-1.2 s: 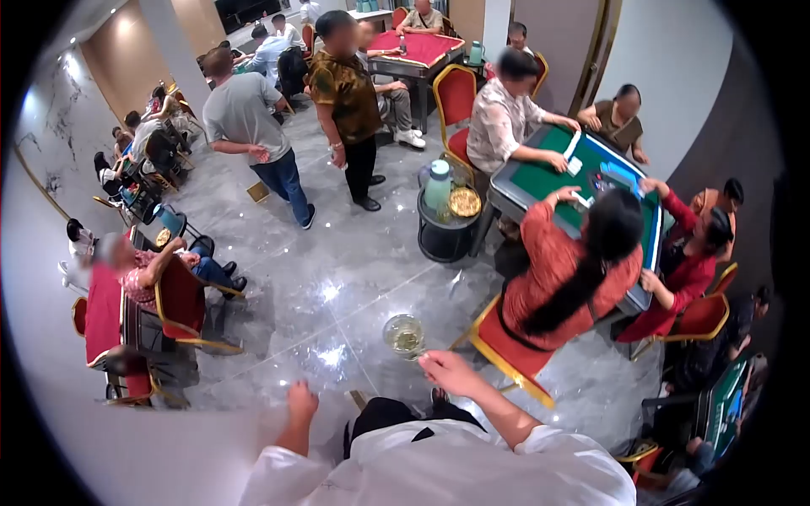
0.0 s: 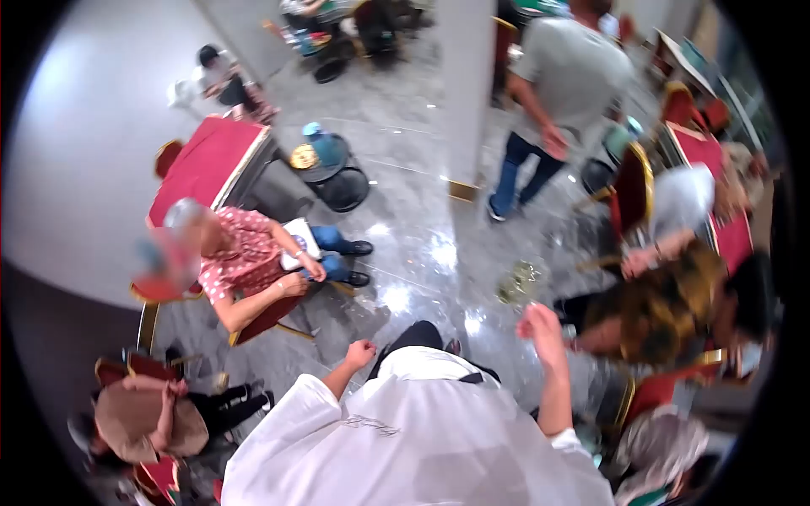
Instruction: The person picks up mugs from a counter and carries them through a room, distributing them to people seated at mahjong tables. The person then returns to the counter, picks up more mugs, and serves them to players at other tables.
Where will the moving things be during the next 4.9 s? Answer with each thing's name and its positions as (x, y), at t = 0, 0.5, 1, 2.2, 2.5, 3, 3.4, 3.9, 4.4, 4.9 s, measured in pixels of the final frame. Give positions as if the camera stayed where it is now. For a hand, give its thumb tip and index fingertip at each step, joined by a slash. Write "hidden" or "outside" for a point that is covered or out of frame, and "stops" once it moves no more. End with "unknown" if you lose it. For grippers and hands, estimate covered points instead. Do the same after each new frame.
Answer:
clear glass mug with tea leaves: (518, 283) (557, 176) (620, 154) (679, 94) (658, 65) (648, 47) (667, 53) (677, 56) (675, 49) (663, 28)
left hand: (375, 348)/(374, 347) (440, 213)/(440, 214) (550, 174)/(550, 176) (594, 143)/(589, 145) (562, 127)/(557, 131) (555, 77)/(552, 79) (625, 67)/(624, 69) (650, 61)/(648, 62) (659, 49)/(657, 49) (655, 33)/(655, 32)
right hand: (529, 308)/(524, 320) (563, 193)/(559, 208) (621, 166)/(615, 175) (686, 104)/(686, 111) (664, 72)/(664, 77) (653, 51)/(651, 53) (669, 56)/(667, 58) (679, 59)/(679, 60) (677, 50)/(676, 51) (665, 30)/(665, 31)

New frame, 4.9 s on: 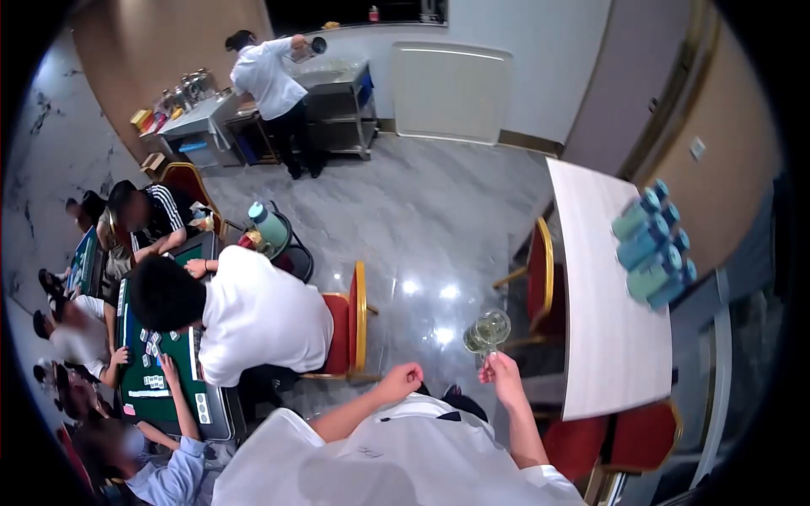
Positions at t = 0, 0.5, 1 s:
clear glass mug with tea leaves: (487, 331) (447, 138) (404, 83)
left hand: (418, 384)/(419, 380) (420, 214)/(420, 210) (393, 127)/(394, 126)
right hand: (493, 354)/(486, 366) (458, 148)/(457, 156) (411, 85)/(412, 90)

